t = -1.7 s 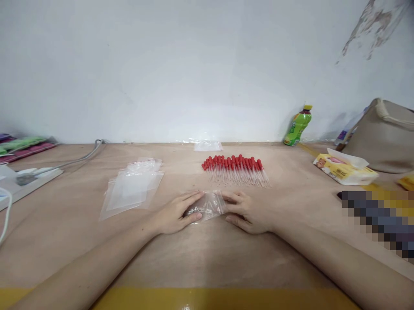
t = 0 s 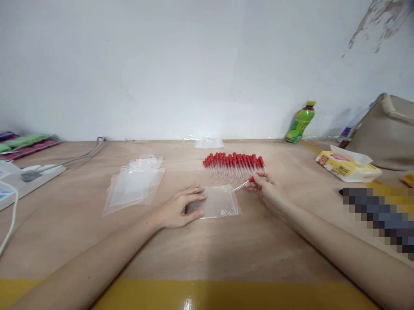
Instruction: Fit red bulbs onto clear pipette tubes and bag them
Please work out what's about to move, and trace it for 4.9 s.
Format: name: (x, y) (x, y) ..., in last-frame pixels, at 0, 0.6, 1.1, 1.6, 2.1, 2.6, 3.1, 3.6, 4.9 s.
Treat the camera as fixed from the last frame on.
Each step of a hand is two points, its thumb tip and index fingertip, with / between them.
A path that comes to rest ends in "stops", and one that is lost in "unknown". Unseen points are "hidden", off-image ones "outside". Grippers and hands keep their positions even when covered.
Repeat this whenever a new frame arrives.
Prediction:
clear pipette with red bulb: (245, 183) (219, 204) stops
clear pipette with red bulb: hidden hidden hidden (255, 165) (252, 181) (229, 202) (217, 203) stops
clear pipette with red bulb: hidden hidden hidden hidden hidden hidden hidden (264, 170) (225, 199)
right hand: (253, 173)/(257, 175) (234, 203)/(234, 202) (247, 179)/(247, 178) (252, 155)/(253, 156) (263, 165)/(267, 167) (241, 200)/(242, 199) (245, 184)/(244, 185) (259, 161)/(263, 165) (238, 195)/(235, 196)

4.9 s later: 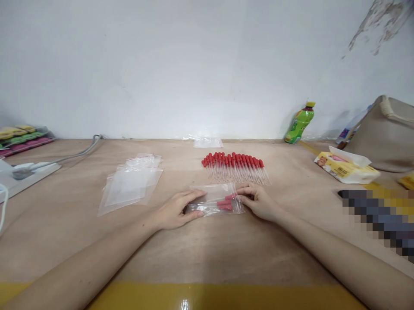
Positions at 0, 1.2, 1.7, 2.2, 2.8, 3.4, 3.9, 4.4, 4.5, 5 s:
clear pipette with red bulb: (223, 199) (214, 200) stops
clear pipette with red bulb: hidden (235, 160) (247, 181) (236, 187) (214, 195) stops
clear pipette with red bulb: hidden hidden hidden hidden hidden (231, 166) (245, 166) (244, 183) (236, 185) (222, 192)
right hand: (236, 196)/(233, 196) (236, 151)/(233, 153) (256, 170)/(259, 172) (247, 183)/(249, 183) (229, 191)/(231, 195) (228, 156)/(229, 157) (250, 148)/(253, 149) (253, 173)/(258, 175) (247, 176)/(252, 178) (234, 189)/(235, 187)

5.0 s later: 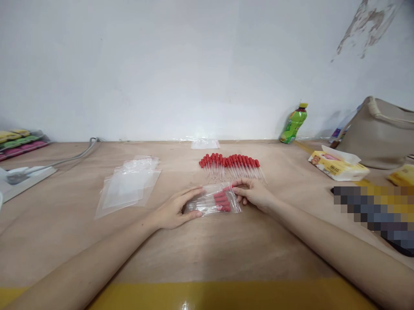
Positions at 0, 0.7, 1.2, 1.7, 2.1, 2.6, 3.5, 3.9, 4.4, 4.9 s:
clear zip bag: (213, 199) (212, 200) (203, 203) (190, 188) (182, 169) stops
clear zip bag: (124, 188) (124, 188) (124, 188) (124, 188) (124, 188) (126, 186) (216, 199) stops
clear pipette with red bulb: (219, 192) (209, 193) hidden hidden hidden hidden hidden hidden hidden hidden
clear pipette with red bulb: hidden hidden hidden hidden hidden hidden hidden hidden (232, 158) (242, 185)
left hand: (200, 214)/(206, 189) (199, 213)/(206, 191) (180, 197)/(193, 191) (195, 202)/(203, 193) (179, 178)/(184, 172) (145, 182)/(145, 186) (201, 213)/(215, 200) (200, 214)/(211, 202) (201, 216)/(212, 202) (202, 217)/(210, 195)
right hand: (231, 189)/(232, 187) (229, 191)/(224, 193) (225, 210)/(215, 205) (225, 198)/(222, 200) (225, 198)/(222, 201) (225, 199)/(222, 201) (233, 193)/(232, 194) (227, 165)/(230, 171) (231, 157)/(231, 163) (243, 179)/(247, 174)

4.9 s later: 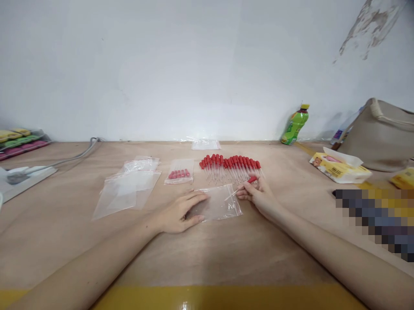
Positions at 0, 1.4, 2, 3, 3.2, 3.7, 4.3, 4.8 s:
clear pipette with red bulb: (243, 187) (220, 206) (218, 211) stops
clear pipette with red bulb: hidden hidden hidden (223, 166) (226, 162) (242, 185) (219, 202) (215, 205)
left hand: (202, 219)/(211, 197) (205, 218)/(212, 196) (201, 220)/(211, 200) (201, 218)/(213, 205) (200, 217)/(213, 207) (200, 213)/(212, 199) stops
right hand: (244, 181)/(248, 176) (235, 194)/(236, 202) (233, 210)/(236, 212) (221, 155)/(221, 158) (228, 150)/(227, 152) (252, 175)/(253, 177) (231, 200)/(231, 199) (236, 189)/(233, 190)

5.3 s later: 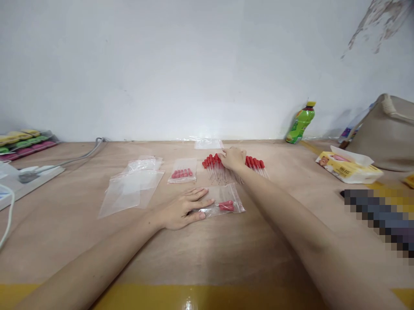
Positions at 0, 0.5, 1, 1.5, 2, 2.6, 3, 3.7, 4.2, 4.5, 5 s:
clear pipette with red bulb: (224, 164) (240, 166) (257, 180) (234, 195) (221, 199) (218, 202) stops
clear pipette with red bulb: hidden hidden hidden hidden hidden (225, 167) (226, 167) (253, 179) (255, 180) (234, 192) (221, 198)
left hand: (204, 217)/(215, 201) (204, 217)/(215, 201) (204, 216)/(215, 199) (205, 216)/(213, 192) stops
right hand: (220, 154)/(222, 155) (244, 147)/(243, 152) (267, 165)/(268, 170) (243, 191)/(242, 190) (238, 193)/(233, 194) (222, 157)/(223, 160) (224, 154)/(224, 156) (264, 167)/(265, 170) (269, 170)/(270, 172) (248, 189)/(246, 186) (236, 195)/(234, 197)

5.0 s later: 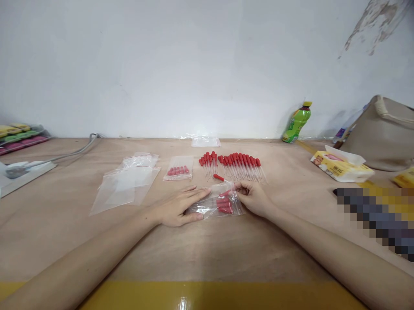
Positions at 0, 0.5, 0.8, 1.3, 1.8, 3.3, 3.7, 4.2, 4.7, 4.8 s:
clear zip bag: (216, 200) (217, 201) (217, 202) (218, 202) hidden (227, 183) (192, 163) (184, 168) stops
clear zip bag: (114, 192) (114, 192) (114, 192) (114, 192) (114, 192) (114, 192) (114, 192) (114, 192) (117, 186) (118, 185)
clear pipette with red bulb: (216, 210) (216, 210) (216, 210) (216, 210) (216, 210) (228, 192) hidden hidden hidden hidden
clear pipette with red bulb: (215, 206) (215, 206) (215, 206) (215, 206) (215, 206) (226, 188) hidden hidden hidden hidden
clear pipette with red bulb: (213, 201) (213, 201) (213, 201) (213, 201) (213, 201) (224, 183) hidden hidden hidden hidden
clear pipette with red bulb: (217, 195) (213, 198) (213, 198) (213, 198) (213, 198) (222, 179) hidden hidden hidden hidden
clear pipette with red bulb: (227, 182) (227, 182) (231, 172) (246, 181) (229, 190) (222, 176) hidden hidden hidden hidden
right hand: (231, 193)/(230, 195) (222, 175)/(225, 175) (223, 169)/(223, 170) (255, 170)/(261, 171) (240, 192)/(242, 188) (236, 173)/(234, 174) (198, 162)/(200, 160) (208, 177)/(210, 180) (213, 164)/(215, 165) (213, 162)/(215, 164)

